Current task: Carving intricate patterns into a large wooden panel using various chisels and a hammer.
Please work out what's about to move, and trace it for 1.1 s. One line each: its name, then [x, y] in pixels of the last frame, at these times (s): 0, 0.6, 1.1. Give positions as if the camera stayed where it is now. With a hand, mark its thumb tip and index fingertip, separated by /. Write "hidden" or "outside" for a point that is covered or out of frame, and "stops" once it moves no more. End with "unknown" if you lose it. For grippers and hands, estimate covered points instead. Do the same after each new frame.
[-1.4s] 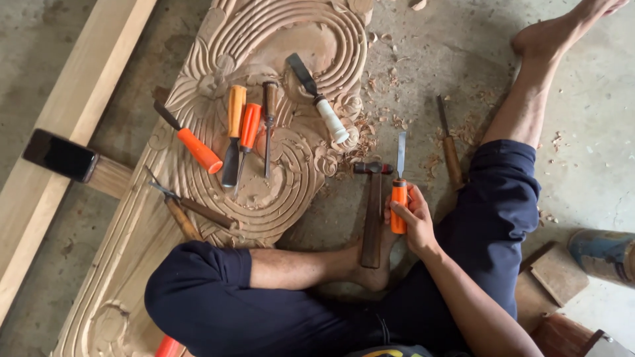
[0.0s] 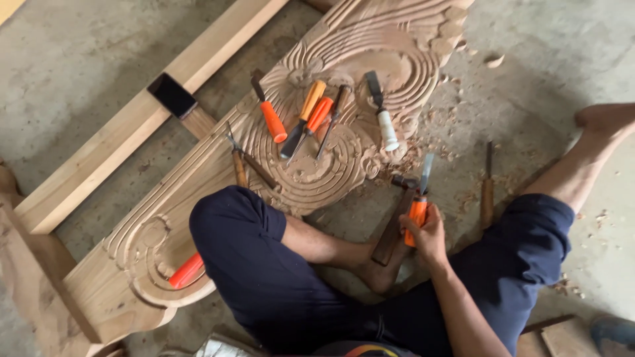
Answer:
orange-handled flat chisel: [419, 206] [405, 209] [437, 187]
hammer with dark wooden handle: [395, 218] [393, 220] [429, 189]
left hand: [382, 291]/[398, 304] [159, 316]/[171, 304] [313, 221]/[320, 217]
right hand: [402, 216]/[412, 209] [390, 217]/[403, 205] [418, 191]/[441, 179]

